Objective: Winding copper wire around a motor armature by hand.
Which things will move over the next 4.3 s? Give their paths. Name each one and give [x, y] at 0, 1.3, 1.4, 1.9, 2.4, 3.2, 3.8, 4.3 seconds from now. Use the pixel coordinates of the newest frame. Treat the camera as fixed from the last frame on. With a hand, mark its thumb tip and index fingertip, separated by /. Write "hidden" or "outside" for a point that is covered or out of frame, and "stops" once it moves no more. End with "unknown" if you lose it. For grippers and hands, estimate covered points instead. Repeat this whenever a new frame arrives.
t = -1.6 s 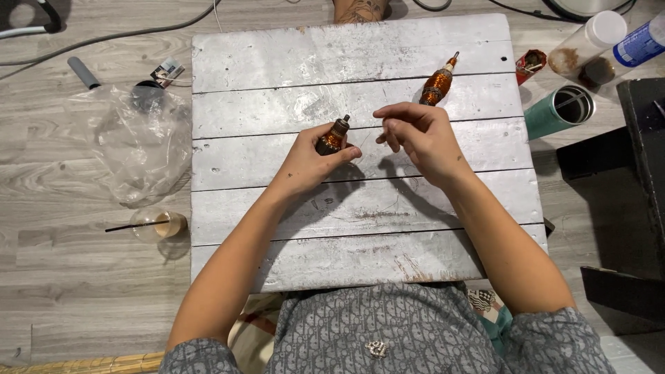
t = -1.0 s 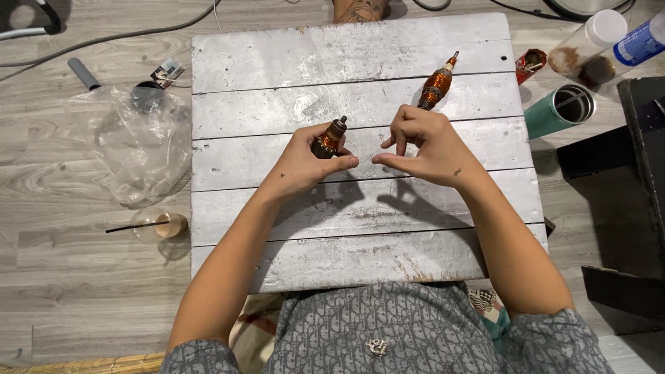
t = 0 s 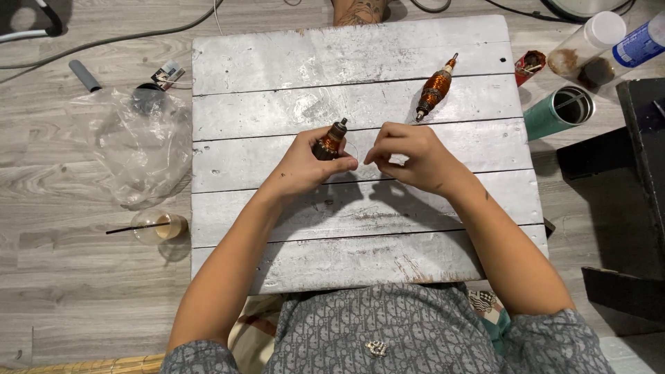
copper-wound motor armature: [327, 145] [307, 131] [309, 131] [312, 134] [312, 133] [320, 137] stops
thin copper wire: [364, 163] [365, 145] [366, 144] [367, 143] [368, 142] [359, 140] [362, 145] [357, 145]
left hand: [352, 163]/[339, 158] [339, 145]/[323, 140] [339, 145]/[324, 141] [341, 148]/[326, 143] [339, 148]/[325, 142] [352, 137]/[334, 141] [351, 149]/[333, 144] [351, 147]/[334, 141]
right hand: [378, 157]/[372, 160] [401, 129]/[392, 154] [402, 133]/[398, 153] [389, 138]/[392, 130] [398, 123]/[392, 139] [360, 141]/[364, 135] [372, 137]/[376, 134] [368, 144]/[371, 139]

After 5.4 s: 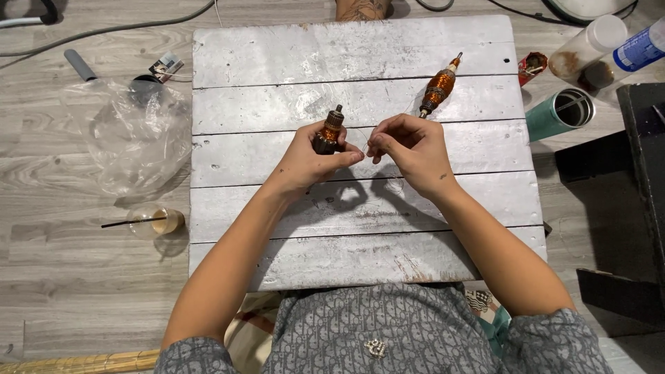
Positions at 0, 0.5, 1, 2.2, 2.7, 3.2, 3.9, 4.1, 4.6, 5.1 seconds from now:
copper-wound motor armature: [326, 139] [327, 140] [321, 137] [332, 147] [321, 135] [317, 130] [268, 105] [226, 94] [169, 88] [160, 89]
thin copper wire: [367, 151] [367, 144] [363, 138] [379, 143] [359, 132] [364, 119] [336, 136] [328, 124] [337, 120] [344, 119]
left hand: [360, 155]/[341, 143] [358, 151]/[342, 143] [352, 144]/[336, 139] [360, 165]/[346, 153] [352, 139]/[335, 135] [346, 121]/[334, 130] [265, 74]/[279, 96] [210, 60]/[231, 81] [154, 55]/[177, 77] [163, 57]/[173, 76]
right hand: [374, 137]/[375, 139] [381, 129]/[374, 131] [364, 153]/[363, 144] [403, 114]/[404, 120] [364, 147]/[358, 135] [349, 140]/[344, 138] [374, 151]/[365, 156] [386, 140]/[386, 159] [436, 127]/[443, 147] [460, 109]/[463, 136]

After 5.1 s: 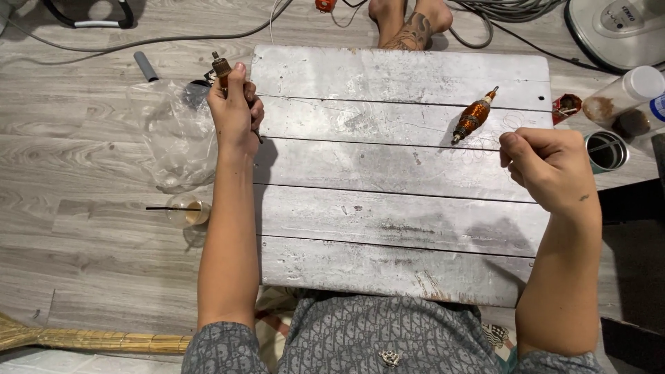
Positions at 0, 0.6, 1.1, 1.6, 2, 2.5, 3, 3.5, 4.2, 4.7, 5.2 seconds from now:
copper-wound motor armature: [231, 91] [270, 98] [343, 131] [359, 149] [367, 158] [363, 155] [337, 126] [318, 116] [258, 99] [248, 100] [237, 97]
thin copper wire: [390, 135] [378, 128] [380, 165] [395, 168] [396, 167] [401, 160] [391, 149] [385, 141] [352, 132] [352, 138] [349, 128]
left hand: [239, 65]/[243, 82] [291, 81]/[284, 92] [375, 137]/[361, 139] [386, 171]/[374, 157] [388, 170]/[384, 163] [385, 171]/[379, 163] [369, 139]/[348, 138] [350, 113]/[335, 124] [273, 75]/[264, 86] [244, 66]/[248, 92] [227, 68]/[236, 85]
right hand: [504, 137]/[504, 163] [467, 142]/[469, 139] [388, 173]/[386, 163] [404, 165]/[405, 165] [403, 160]/[403, 162] [413, 155]/[412, 154] [424, 161]/[420, 166] [429, 153]/[424, 160] [421, 159]/[415, 162] [434, 164]/[415, 167] [446, 157]/[437, 152]

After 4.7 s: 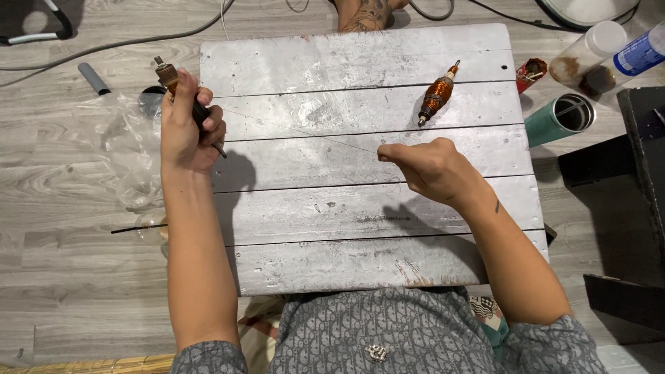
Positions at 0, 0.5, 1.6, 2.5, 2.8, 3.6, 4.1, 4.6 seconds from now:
copper-wound motor armature: [189, 104] [175, 102] [311, 132] [335, 178] [340, 176] [338, 165] [340, 188] [324, 158]
thin copper wire: [306, 131] [304, 120] [348, 136] [352, 165] [354, 165] [352, 159] [355, 170] [347, 157]
left hand: [176, 67]/[188, 94] [156, 71]/[172, 89] [345, 132]/[329, 139] [366, 199]/[343, 194] [347, 195]/[337, 185] [339, 179]/[334, 172] [350, 200]/[344, 193] [337, 173]/[335, 170]
right hand: [394, 148]/[376, 154] [407, 139]/[397, 136] [343, 165]/[348, 144] [364, 164]/[354, 167] [364, 161]/[360, 166] [363, 162]/[358, 167] [368, 160]/[357, 158] [358, 162]/[355, 168]

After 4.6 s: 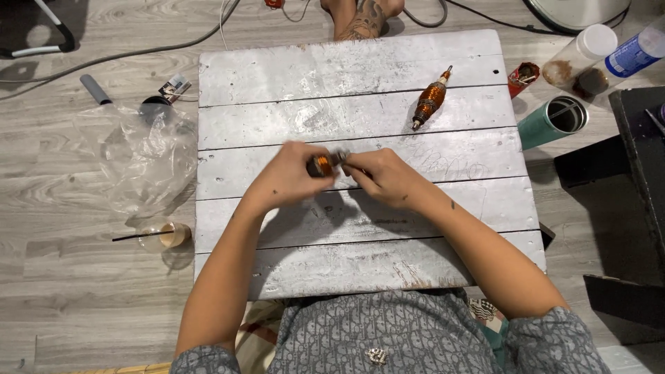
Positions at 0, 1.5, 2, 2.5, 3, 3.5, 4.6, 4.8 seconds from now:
copper-wound motor armature: [317, 165] [319, 146] [312, 142] [305, 137] [337, 199] [322, 161] [342, 194] [341, 184]
thin copper wire: [340, 163] [342, 160] [342, 153] [341, 148] [348, 176] [345, 162] [349, 176] [345, 175]
left hand: [330, 179]/[328, 177] [341, 144]/[337, 155] [332, 132]/[329, 151] [326, 131]/[324, 149] [351, 209]/[343, 208] [342, 173]/[338, 174] [350, 208]/[338, 205] [352, 195]/[340, 194]
right hand: [351, 168]/[348, 174] [350, 168]/[348, 166] [359, 158]/[350, 166] [360, 154]/[353, 165] [353, 158]/[352, 166] [352, 160]/[350, 171] [361, 160]/[356, 167] [357, 169]/[356, 176]

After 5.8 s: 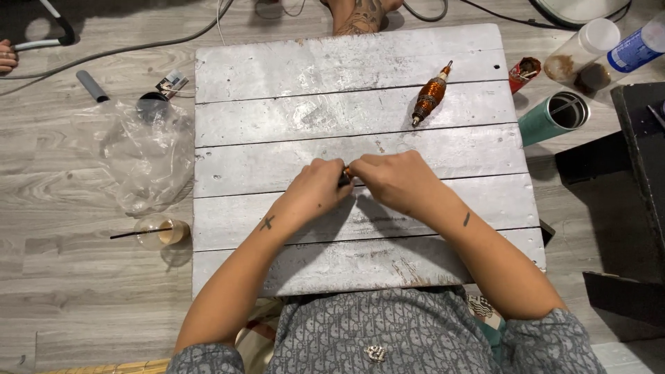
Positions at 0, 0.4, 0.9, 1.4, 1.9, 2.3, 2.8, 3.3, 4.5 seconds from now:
copper-wound motor armature: [342, 177] [327, 157] [297, 131] [270, 124] [315, 148] [317, 152] [324, 162] [327, 163] [341, 189]
thin copper wire: [349, 169] [350, 159] [347, 158] [343, 156] [339, 155] [339, 159] [343, 165] [342, 165] [348, 173]
left hand: [348, 193]/[340, 180] [345, 163]/[335, 167] [319, 128]/[319, 139] [282, 112]/[288, 128] [335, 151]/[329, 160] [335, 157]/[325, 171] [346, 174]/[341, 177] [341, 177]/[327, 181] [351, 204]/[340, 204]
right hand: [359, 163]/[358, 170] [361, 162]/[360, 168] [362, 156]/[361, 104] [353, 154]/[359, 100] [343, 161]/[341, 143] [351, 158]/[344, 168] [352, 164]/[350, 178] [353, 171]/[351, 173] [361, 167]/[345, 161]

